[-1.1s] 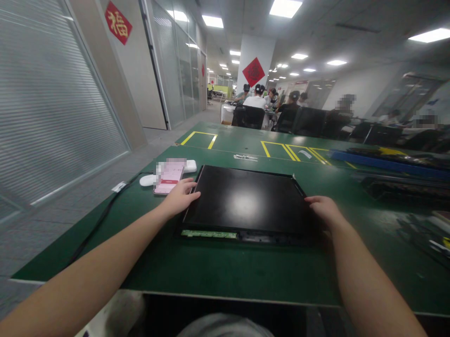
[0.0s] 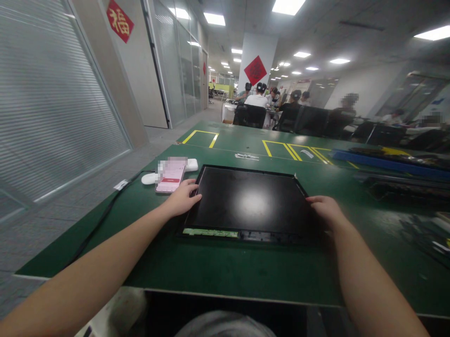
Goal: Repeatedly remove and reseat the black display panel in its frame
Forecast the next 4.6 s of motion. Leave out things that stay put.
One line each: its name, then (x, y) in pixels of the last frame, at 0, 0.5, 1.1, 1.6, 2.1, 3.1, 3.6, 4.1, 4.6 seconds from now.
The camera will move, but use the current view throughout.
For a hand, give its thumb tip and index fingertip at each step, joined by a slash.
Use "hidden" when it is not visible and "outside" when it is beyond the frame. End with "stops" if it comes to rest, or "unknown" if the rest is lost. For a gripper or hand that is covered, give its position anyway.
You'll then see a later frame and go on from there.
left hand: (203, 195)/(202, 191) (203, 206)/(208, 188) (196, 226)/(213, 203) (196, 224)/(215, 206) (197, 224)/(215, 206) (191, 198)/(207, 194) (191, 197)/(204, 195) (206, 218)/(210, 198) (201, 225)/(215, 205)

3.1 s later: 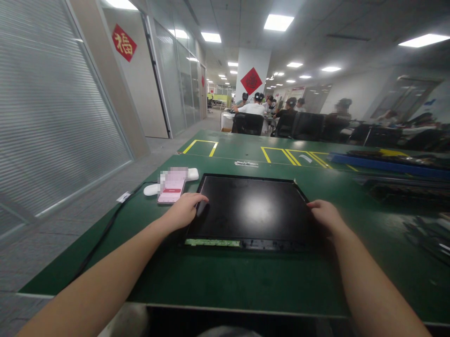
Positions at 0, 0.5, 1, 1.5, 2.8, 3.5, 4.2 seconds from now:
left hand: (193, 208)/(208, 203) (193, 207)/(205, 204) (209, 227)/(212, 207) (203, 235)/(217, 214) (203, 235)/(218, 217) (209, 217)/(212, 202) (196, 203)/(205, 194)

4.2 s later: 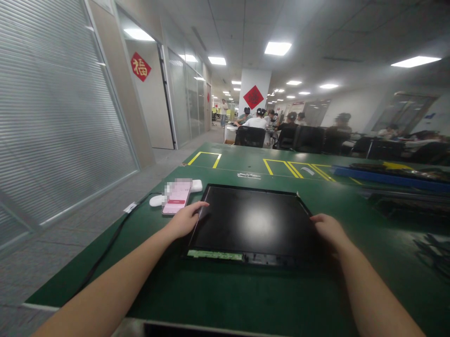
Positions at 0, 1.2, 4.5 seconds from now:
left hand: (199, 215)/(209, 206) (209, 214)/(207, 198) (214, 227)/(215, 221)

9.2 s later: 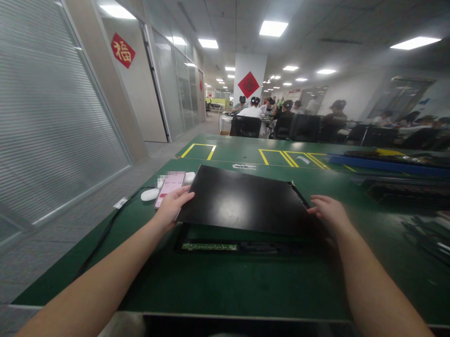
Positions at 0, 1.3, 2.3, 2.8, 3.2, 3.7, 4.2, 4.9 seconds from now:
left hand: (197, 195)/(197, 187) (203, 200)/(203, 193) (205, 200)/(206, 194) (203, 202)/(206, 193) (202, 202)/(207, 193) (205, 204)/(208, 196) (206, 203)/(208, 196) (199, 203)/(201, 196)
right hand: (312, 202)/(310, 198) (313, 204)/(310, 202) (313, 206)/(310, 205) stops

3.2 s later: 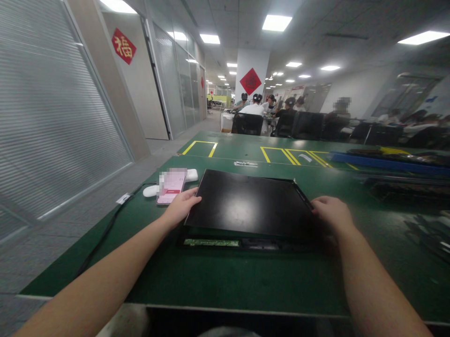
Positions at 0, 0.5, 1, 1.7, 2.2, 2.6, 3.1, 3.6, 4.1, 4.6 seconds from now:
left hand: (204, 199)/(209, 189) (207, 200)/(210, 192) (207, 199)/(210, 192) (201, 199)/(203, 192) (201, 204)/(202, 198) (201, 206)/(201, 200) (201, 206)/(201, 200) (201, 206)/(201, 200) (205, 220)/(208, 198) (199, 236)/(215, 214)
right hand: (314, 204)/(311, 206) (314, 204)/(311, 206) (314, 204)/(311, 206) (314, 204)/(311, 205) (313, 203)/(311, 205) (313, 202)/(311, 204) (313, 202)/(311, 204) (313, 202)/(311, 203) (313, 203)/(310, 204) (303, 205)/(298, 200)

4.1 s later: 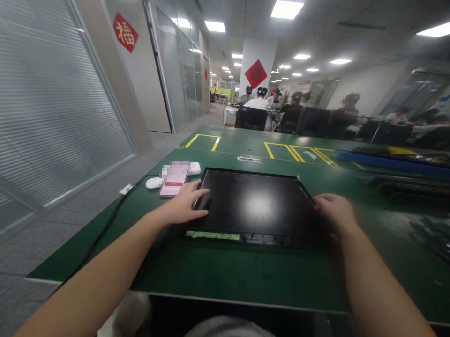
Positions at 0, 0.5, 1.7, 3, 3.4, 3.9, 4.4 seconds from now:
left hand: (207, 213)/(210, 192) (201, 229)/(217, 208) (205, 204)/(210, 198) (200, 197)/(209, 191) (186, 169)/(175, 152) (193, 191)/(190, 196) (194, 198)/(193, 200)
right hand: (316, 200)/(313, 201) (306, 202)/(300, 197) (309, 199)/(305, 197) (308, 203)/(303, 201) stops

